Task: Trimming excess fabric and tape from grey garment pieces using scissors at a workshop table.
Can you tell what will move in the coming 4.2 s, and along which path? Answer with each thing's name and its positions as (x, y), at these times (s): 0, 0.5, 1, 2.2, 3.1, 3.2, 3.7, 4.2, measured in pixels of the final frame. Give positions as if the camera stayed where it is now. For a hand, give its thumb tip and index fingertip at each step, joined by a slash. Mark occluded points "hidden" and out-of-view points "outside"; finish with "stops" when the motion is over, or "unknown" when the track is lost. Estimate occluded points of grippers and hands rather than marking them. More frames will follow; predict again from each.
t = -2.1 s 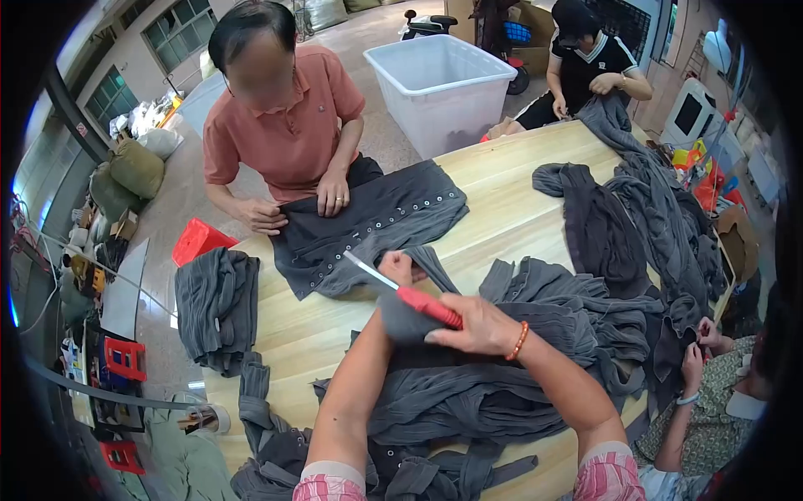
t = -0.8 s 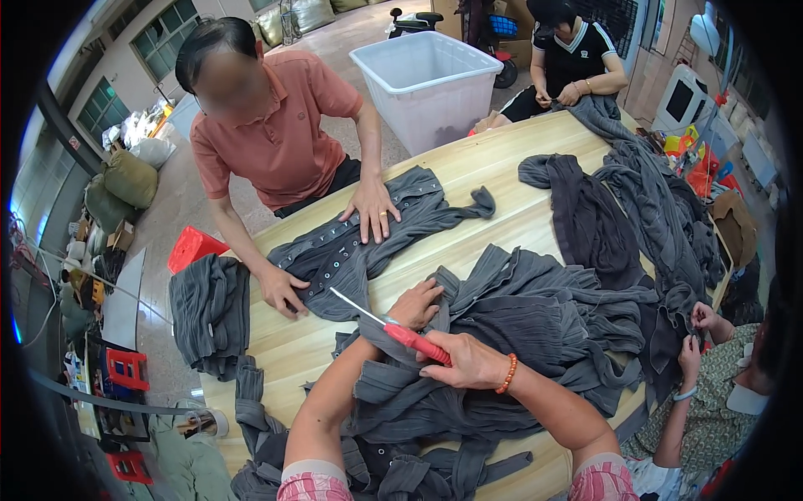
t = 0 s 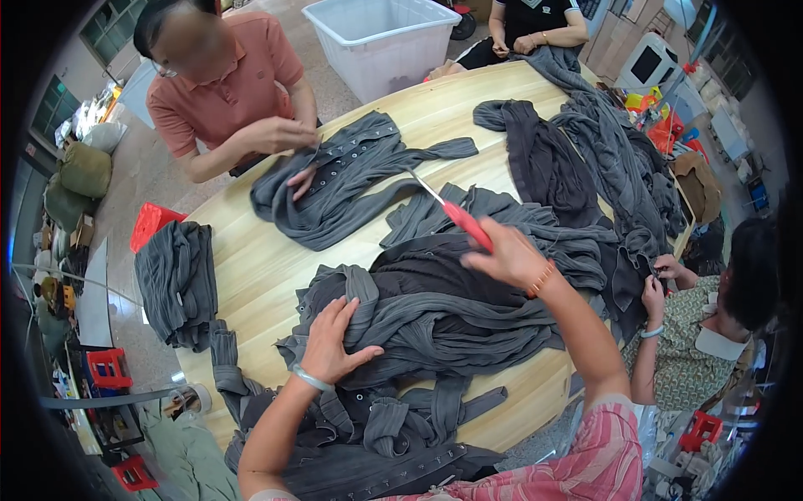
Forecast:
red air blow gun with metal nozzle: (464, 223) (408, 265) (411, 246) (537, 284) (525, 264) (530, 276) (531, 300) (524, 300)
grey ribbed long-sleeve top: (339, 178) (339, 178) (339, 178) (339, 178) (339, 178) (339, 178) (318, 165) (318, 168)
grey ribbed long-sleeve top: (433, 288) (435, 279) (398, 306) (420, 271) (406, 282) stops
left hand: (378, 349)/(355, 299) (405, 352)/(405, 341) (445, 382)/(445, 360) (365, 316)/(345, 272) (439, 230)/(411, 207) (407, 206)/(378, 203) (378, 210)/(370, 200) (396, 191)/(363, 178)
right hand: (469, 260)/(483, 237) (404, 293)/(421, 303) (417, 294)/(404, 267) (531, 305)/(538, 301) (514, 284)/(521, 288) (515, 295)/(521, 295) (518, 316)/(520, 310) (510, 318)/(514, 313)

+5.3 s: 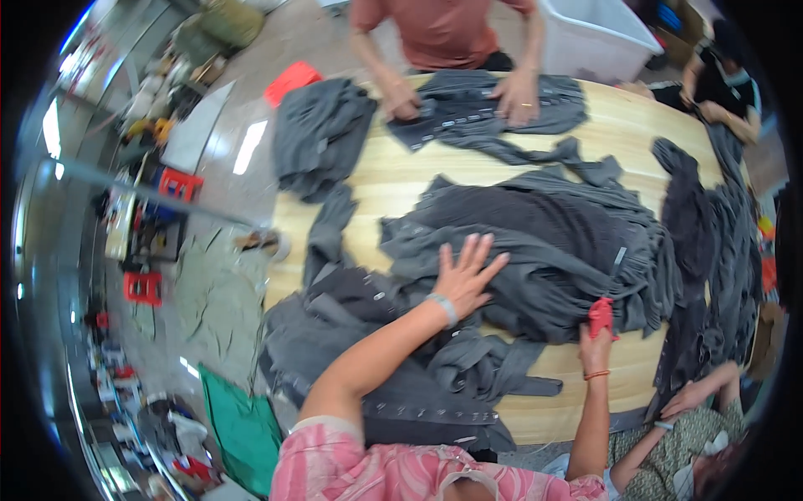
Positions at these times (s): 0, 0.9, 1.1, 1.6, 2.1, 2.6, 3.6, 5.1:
red air blow gun with metal nozzle: (601, 316) (471, 397) (471, 406) (477, 473) (399, 464) (359, 445) (340, 440) (595, 385)
grey ribbed long-sleeve top: (401, 391) (377, 356) (375, 362) (373, 384) (353, 375) (362, 363) (346, 385) (529, 247)
left hand: (487, 297)/(505, 255) (302, 357)/(303, 354) (291, 351)/(291, 350) (352, 414)/(357, 398) (360, 406)/(360, 381) (285, 343)/(286, 334) (237, 387)/(235, 375) (351, 245)/(351, 237)
right hand: (583, 324)/(588, 322) (457, 405)/(469, 403) (459, 414)/(471, 412) (475, 466)/(488, 471) (398, 472)/(408, 471) (369, 455)/(362, 441) (344, 451)/(350, 439) (587, 393)/(593, 398)

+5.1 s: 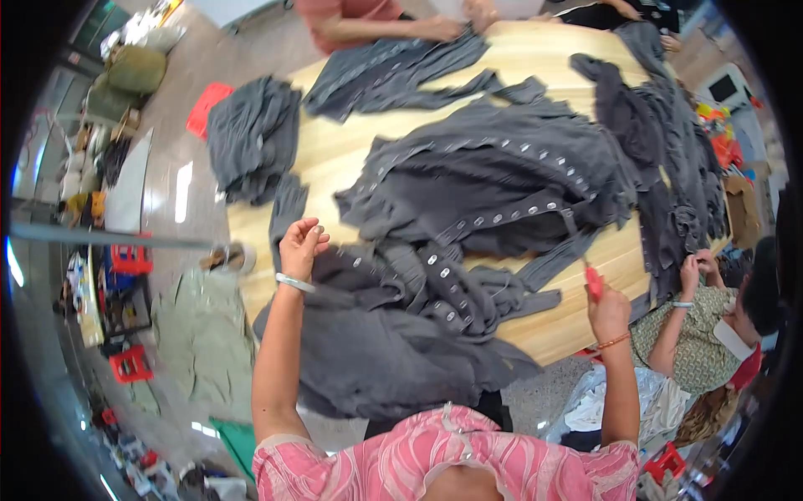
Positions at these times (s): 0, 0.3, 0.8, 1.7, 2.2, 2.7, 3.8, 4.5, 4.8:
red air blow gun with metal nozzle: (593, 283) (491, 356) (478, 368) (461, 381) (454, 396) (441, 339) (520, 380) (479, 391) (486, 397)
grey ribbed long-sleeve top: (389, 357) (366, 349) (368, 342) (360, 358) (361, 355) (370, 354) stops
left hand: (315, 228)/(313, 222) (285, 328)/(275, 313) (284, 312)/(288, 298) (287, 375)/(279, 355) (290, 356)/(288, 342) (291, 355)/(289, 338) (262, 338)/(268, 322) (265, 337)/(270, 319) (269, 343)/(271, 323)
right hand: (590, 292)/(597, 296) (479, 370)/(487, 357) (455, 381)/(467, 373) (443, 391)/(447, 368) (439, 411)/(452, 393) (425, 370)/(437, 342) (514, 388)/(514, 380) (457, 412)/(472, 398) (456, 413)/(462, 402)

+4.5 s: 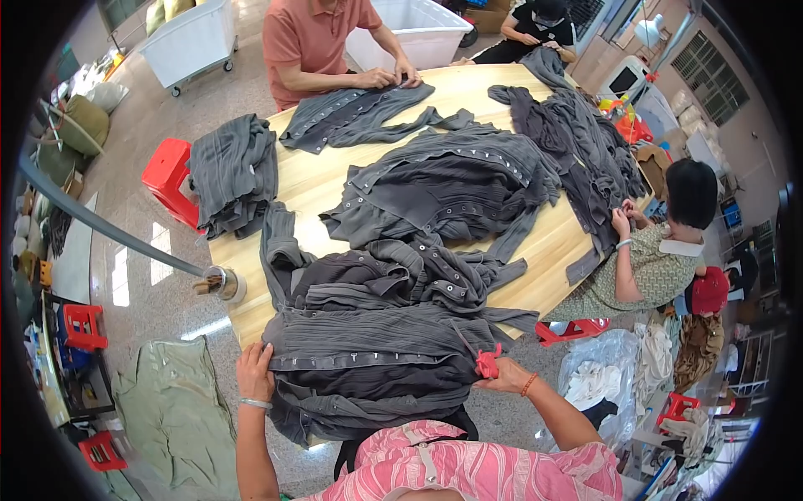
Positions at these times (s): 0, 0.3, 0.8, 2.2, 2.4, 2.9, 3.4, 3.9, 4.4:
red air blow gun with metal nozzle: (487, 363) (496, 361) (519, 370) (391, 367) (446, 370) (507, 381) (527, 382) (533, 379) (504, 380)
left hand: (265, 369)/(269, 348) (270, 374)/(272, 350) (268, 370)/(272, 357) (367, 373)/(348, 347) (380, 379)/(358, 351) (433, 395)/(427, 362) (459, 387)/(470, 367) (464, 388)/(473, 370) (271, 360)/(254, 361)
right hand: (475, 388)/(482, 374) (476, 385)/(476, 376) (505, 374)/(507, 370) (405, 379)/(410, 361) (454, 383)/(460, 365) (516, 389)/(521, 378) (534, 391)/(538, 382) (538, 394)/(540, 380) (509, 379)/(503, 370)

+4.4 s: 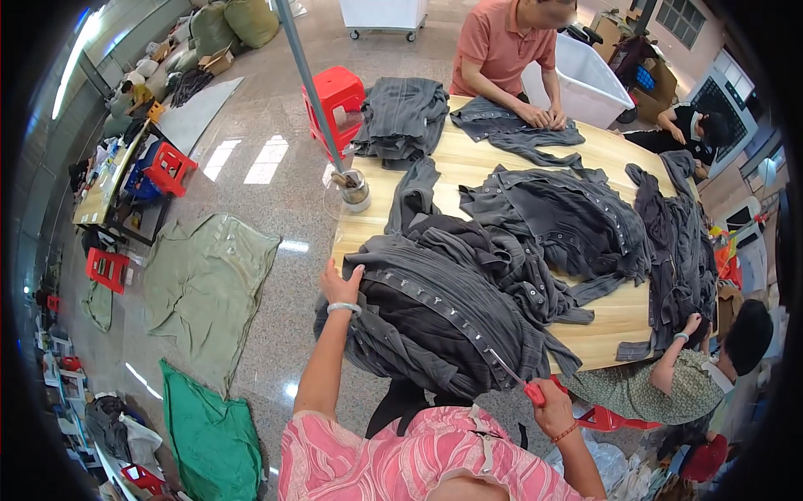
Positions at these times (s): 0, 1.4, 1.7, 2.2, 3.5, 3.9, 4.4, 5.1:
red air blow gun with metal nozzle: (533, 392) hidden (669, 241) (562, 329) (470, 359) (475, 297) (453, 316) (516, 304)
grey ribbed long-sleeve top: (439, 311) (533, 253) (609, 177) (572, 219) stops
grey ribbed long-sleeve top: hidden (447, 330) (447, 330) (447, 330) (415, 334) (415, 334) (414, 322) (415, 305)
left hand: (358, 267)/(342, 260) (502, 111)/(503, 101) (531, 103)/(533, 99) (420, 224)/(417, 216) (351, 341)/(342, 332) (374, 292)/(380, 277) (364, 340)/(371, 327) (312, 245)/(318, 232)
right hand: (537, 394)/(538, 382) (607, 345)/(619, 325) (674, 247)/(680, 245) (564, 336)/(564, 330) (465, 375)/(471, 368) (464, 315)/(476, 307) (440, 343)/(439, 326) (505, 323)/(504, 306)

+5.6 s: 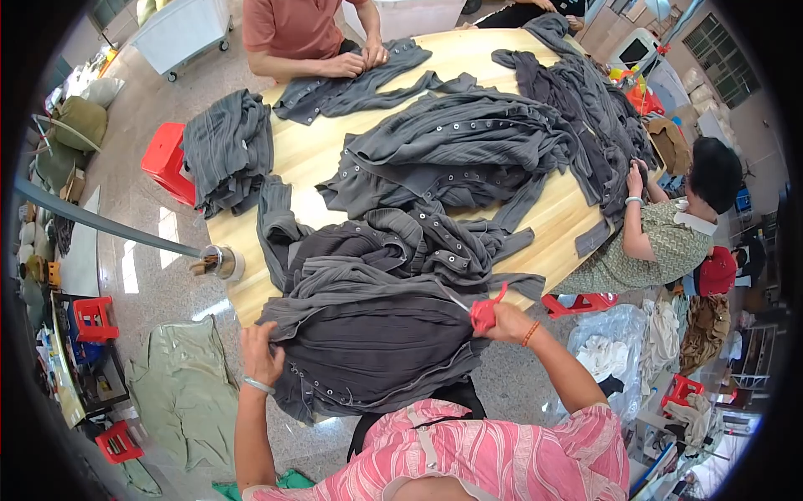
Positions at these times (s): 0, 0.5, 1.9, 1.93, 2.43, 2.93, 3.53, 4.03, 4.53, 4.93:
red air blow gun with metal nozzle: (483, 314) (500, 309) (444, 346) (435, 345) (400, 342) (496, 352) (532, 362) (527, 351) (477, 371) (444, 392)
left hand: (274, 348)/(273, 327) (256, 337)/(257, 323) (370, 357)/(346, 333) (370, 357)/(344, 333) (370, 356)/(338, 332) (431, 376)/(411, 345) (450, 366)/(460, 344) (456, 361)/(458, 342) (275, 339)/(249, 340) (275, 348)/(268, 337)
right hand: (476, 331)/(485, 320) (490, 320)/(496, 306) (453, 355)/(449, 341) (441, 356)/(439, 340) (413, 355)/(416, 333) (504, 362)/(511, 347) (540, 367)/(545, 358) (533, 366)/(535, 353) (484, 375)/(471, 366) (451, 398)/(437, 389)

